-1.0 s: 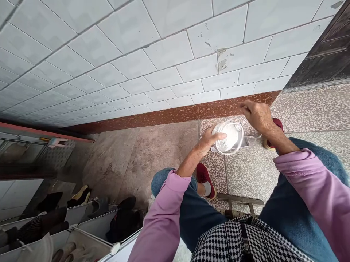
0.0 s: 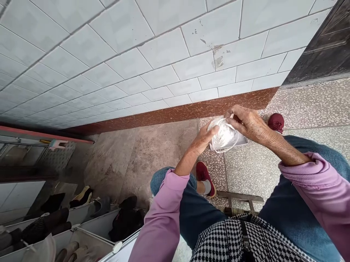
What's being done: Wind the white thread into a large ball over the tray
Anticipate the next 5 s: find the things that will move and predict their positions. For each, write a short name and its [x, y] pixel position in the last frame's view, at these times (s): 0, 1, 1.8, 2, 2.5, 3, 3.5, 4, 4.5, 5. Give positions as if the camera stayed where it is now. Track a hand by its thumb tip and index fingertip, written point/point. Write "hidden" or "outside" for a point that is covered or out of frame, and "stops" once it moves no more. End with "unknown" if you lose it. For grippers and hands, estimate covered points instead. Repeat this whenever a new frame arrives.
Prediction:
large white thread ball: [223, 134] [203, 115] [235, 147] [235, 149] [242, 132] [236, 120] [236, 121] [224, 113] [215, 110] [226, 124]
loose white thread strand: [225, 149] [236, 155] [247, 170] [247, 168] [249, 163] [243, 149] [242, 152] [235, 151] [232, 147] [236, 148]
left hand: [219, 125]/[223, 122] [198, 108]/[203, 105] [242, 148]/[233, 131] [238, 149]/[237, 135] [247, 137]/[246, 117] [243, 124]/[235, 103] [239, 122]/[239, 109] [221, 108]/[226, 104] [213, 103]/[209, 105] [230, 121]/[223, 117]
right hand: [228, 118]/[225, 121] [216, 140]/[211, 133] [246, 152]/[246, 157] [249, 141]/[248, 145] [249, 107]/[254, 114] [235, 94]/[242, 104] [237, 98]/[240, 106] [227, 106]/[234, 112] [215, 130]/[219, 134] [238, 116]/[240, 122]

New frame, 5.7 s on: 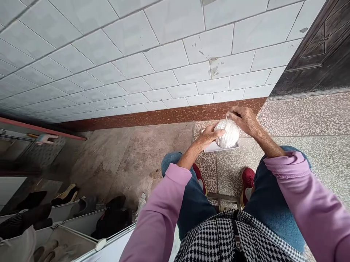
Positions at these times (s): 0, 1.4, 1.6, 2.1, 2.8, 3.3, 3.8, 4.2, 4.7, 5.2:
large white thread ball: [227, 133] [208, 123] [214, 129] [218, 132] [214, 126] [202, 119] [211, 126] [217, 133] [219, 136] [208, 122]
loose white thread strand: [227, 118] [218, 143] [222, 137] [229, 130] [216, 133] [207, 135] [218, 131] [228, 128] [226, 123] hidden
left hand: [226, 130]/[229, 126] [211, 122]/[204, 114] [215, 125]/[213, 119] [216, 126]/[220, 123] [211, 120]/[216, 117] [201, 113]/[197, 112] [214, 125]/[207, 117] [218, 129]/[219, 126] [216, 132]/[222, 126] [201, 114]/[207, 110]
right hand: [224, 114]/[233, 120] [214, 130]/[217, 136] [220, 122]/[222, 127] [224, 118]/[227, 122] [216, 120]/[221, 126] [206, 137]/[208, 143] [219, 122]/[223, 128] [223, 119]/[229, 123] [220, 118]/[229, 122] [214, 121]/[219, 129]

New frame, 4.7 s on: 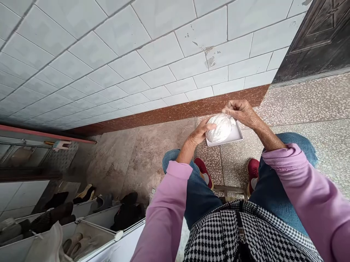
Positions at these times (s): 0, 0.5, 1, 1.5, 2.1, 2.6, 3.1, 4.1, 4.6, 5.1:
large white thread ball: [220, 128] [209, 115] [207, 114] [206, 112] [211, 117] [216, 127] [221, 125] [209, 122] hidden hidden
loose white thread strand: [226, 114] hidden hidden hidden hidden hidden hidden [213, 143] [215, 141] [218, 145]
left hand: [217, 124]/[223, 118] [200, 108]/[206, 103] [201, 108]/[205, 103] [203, 108]/[202, 101] [191, 105]/[205, 105] [217, 117]/[214, 116] [224, 134]/[220, 114] [205, 115]/[207, 116] unknown
right hand: [220, 110]/[230, 114] [214, 114]/[220, 121] [215, 116]/[219, 121] [209, 125]/[212, 122] [216, 121]/[218, 127] [220, 128]/[221, 130] [226, 127]/[222, 128] [229, 132]/[231, 132] [210, 142]/[217, 148] [216, 147]/[219, 150]

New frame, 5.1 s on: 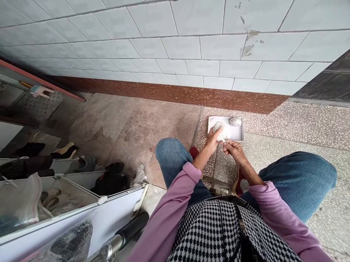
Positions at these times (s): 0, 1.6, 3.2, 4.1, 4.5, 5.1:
large white thread ball: hidden [226, 139] [214, 135] [220, 132] stops
loose white thread strand: [223, 141] [237, 132] [227, 129] [225, 122] [237, 114] [242, 112]
right hand: [221, 143]/[222, 146] [248, 136]/[246, 138] [234, 122]/[240, 132] [234, 115]/[238, 126] [239, 109]/[241, 120] [247, 109]/[247, 117]

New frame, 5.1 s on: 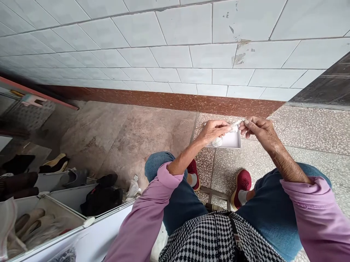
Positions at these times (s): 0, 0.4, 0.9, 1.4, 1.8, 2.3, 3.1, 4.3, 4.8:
loose white thread strand: [237, 123] [236, 121] [228, 108] [223, 113] [232, 131] [228, 136] [218, 125] [215, 125] [226, 117]
left hand: [231, 128]/[230, 130] [228, 122]/[226, 127] [227, 114]/[227, 117] [219, 119]/[224, 113] [227, 125]/[232, 122] [235, 129]/[237, 135] [220, 108]/[222, 116] [217, 111]/[219, 112] [228, 124]/[230, 111]
right hand: [241, 121]/[242, 128] [250, 115]/[250, 121] [224, 128]/[225, 126] [231, 127]/[237, 134] [232, 127]/[238, 135] [242, 120]/[249, 132] [224, 136]/[226, 141] [220, 137]/[222, 144] [219, 139]/[224, 145]

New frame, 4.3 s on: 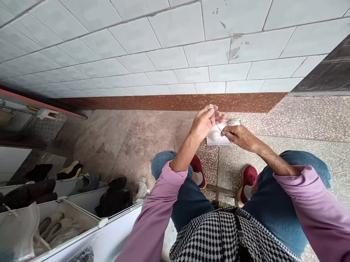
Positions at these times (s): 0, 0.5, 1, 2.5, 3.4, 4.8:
loose white thread strand: [215, 122] [225, 112] [229, 124] [212, 123] [222, 138] [211, 118]
left hand: [216, 107]/[217, 108] [228, 119]/[229, 106] [234, 129]/[237, 116] [214, 104]/[219, 115] [224, 115]/[231, 129] [212, 103]/[221, 111]
right hand: [221, 133]/[224, 140] [219, 135]/[225, 141] [228, 120]/[232, 124] [214, 145]/[216, 150] [229, 120]/[234, 129] [216, 140]/[219, 145]

